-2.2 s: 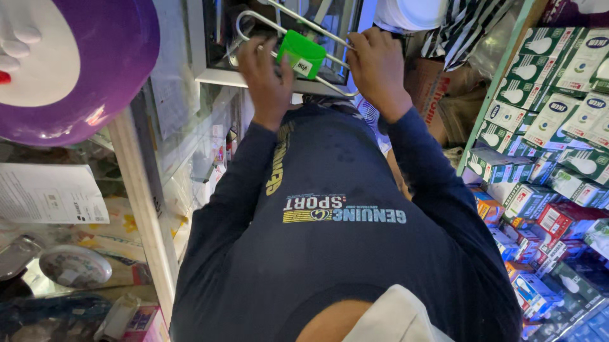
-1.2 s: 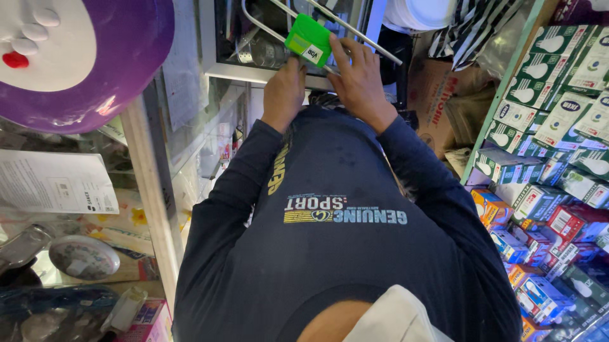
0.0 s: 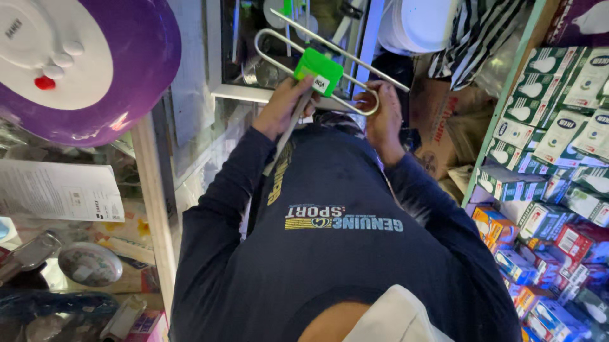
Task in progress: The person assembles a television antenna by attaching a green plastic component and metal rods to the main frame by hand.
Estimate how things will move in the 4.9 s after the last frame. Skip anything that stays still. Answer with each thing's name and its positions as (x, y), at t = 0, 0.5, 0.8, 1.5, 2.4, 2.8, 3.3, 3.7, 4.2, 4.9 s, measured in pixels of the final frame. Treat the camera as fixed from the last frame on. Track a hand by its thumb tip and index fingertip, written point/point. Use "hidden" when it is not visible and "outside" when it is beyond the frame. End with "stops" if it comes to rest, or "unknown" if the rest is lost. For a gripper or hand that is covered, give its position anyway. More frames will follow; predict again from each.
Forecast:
TV antenna frame with green plastic box: (319, 72) (318, 66) (323, 64) (323, 72) (316, 62) stops
right hand: (386, 86)/(372, 84) (320, 79)/(321, 71) (323, 81)/(318, 78) (322, 103)/(318, 91) (323, 82)/(316, 81) (321, 85)/(321, 83) (322, 81)/(317, 84) (326, 80)/(323, 75) (322, 83)/(319, 84) (328, 74)/(333, 89)

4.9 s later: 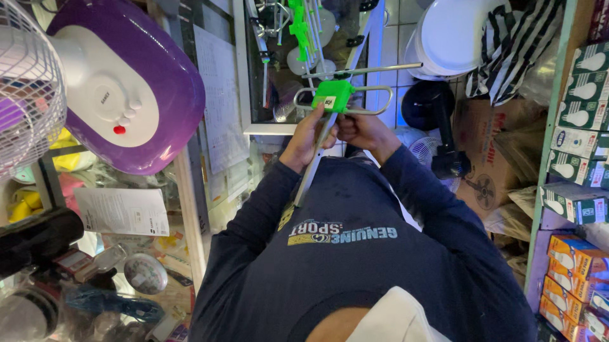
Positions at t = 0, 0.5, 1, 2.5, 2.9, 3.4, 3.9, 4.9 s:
TV antenna frame with green plastic box: (333, 96) (336, 97) (311, 87) (284, 96) (279, 97) (291, 100) (322, 123) (329, 127)
straight aluminium rod: hidden hidden hidden (309, 54) (313, 64) (395, 65) (415, 62) (392, 69)
left hand: (318, 104)/(338, 119) (321, 105)/(338, 118) (301, 99)/(306, 90) (279, 107)/(280, 106) (274, 109)/(276, 106) (285, 111)/(287, 104) (317, 132)/(318, 131) (324, 136)/(321, 132)
right hand: (344, 106)/(350, 118) (348, 108)/(348, 121) (342, 77)/(344, 61) (314, 92)/(316, 93) (318, 119)/(320, 114) (362, 114)/(363, 109) (418, 86)/(413, 79) (399, 82)/(400, 75)

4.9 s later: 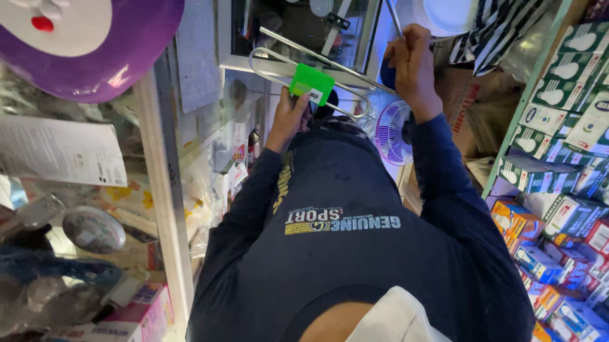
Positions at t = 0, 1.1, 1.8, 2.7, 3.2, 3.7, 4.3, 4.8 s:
straight aluminium rod: (396, 21) (396, 32) (409, 50) (396, 53) (390, 52) (389, 53) (422, 62) (427, 54)
right hand: (401, 39)/(403, 30) (398, 35)/(398, 28) (388, 40)/(380, 24) (384, 50)/(371, 25) (382, 49)/(371, 28) (380, 47)/(374, 34) (389, 45)/(378, 27) (383, 39)/(383, 36)

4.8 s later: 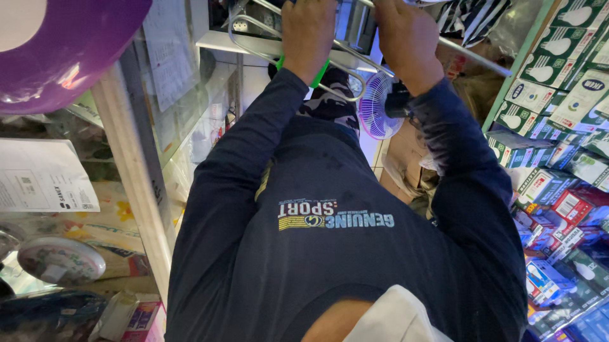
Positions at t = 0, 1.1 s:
straight aluminium rod: (426, 33) (395, 26)
right hand: (380, 15)/(379, 11) (359, 5)/(367, 11)

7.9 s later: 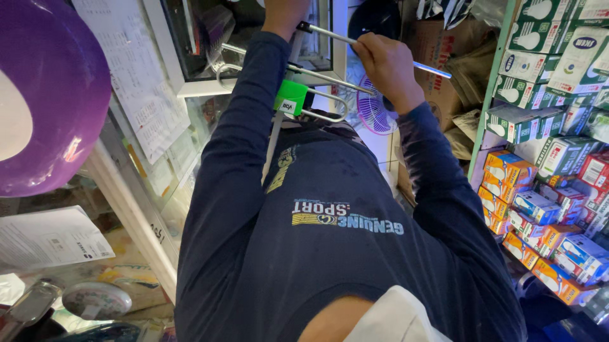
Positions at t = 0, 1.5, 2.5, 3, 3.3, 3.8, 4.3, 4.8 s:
straight aluminium rod: (378, 51) (382, 56) (366, 48) (360, 37) (369, 30) (373, 50) (374, 47) (370, 42)
right hand: (356, 45)/(362, 47) (346, 45)/(357, 47) (345, 41)/(356, 47) (354, 32)/(356, 46) (374, 34)/(367, 38) (349, 46)/(334, 30) (346, 48)/(332, 28) (341, 43)/(334, 29)

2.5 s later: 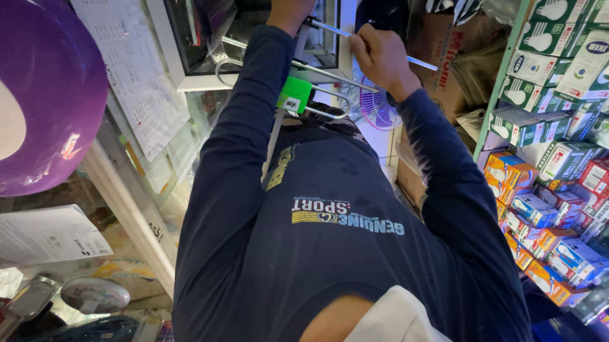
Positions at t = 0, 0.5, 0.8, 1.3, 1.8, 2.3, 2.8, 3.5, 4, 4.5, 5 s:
straight aluminium rod: (373, 45) (367, 33) (377, 26) (382, 50) (382, 46) (379, 41) (374, 32) (370, 37) (370, 38) (365, 35) (363, 38)
right hand: (352, 37)/(363, 44) (362, 28)/(363, 41) (383, 30)/(375, 34) (357, 44)/(342, 27) (354, 46)/(340, 24) (348, 40)/(341, 25) (344, 29)/(346, 27) (334, 32)/(342, 31) (336, 34)/(342, 32) (337, 33)/(343, 30) (342, 33)/(347, 33)

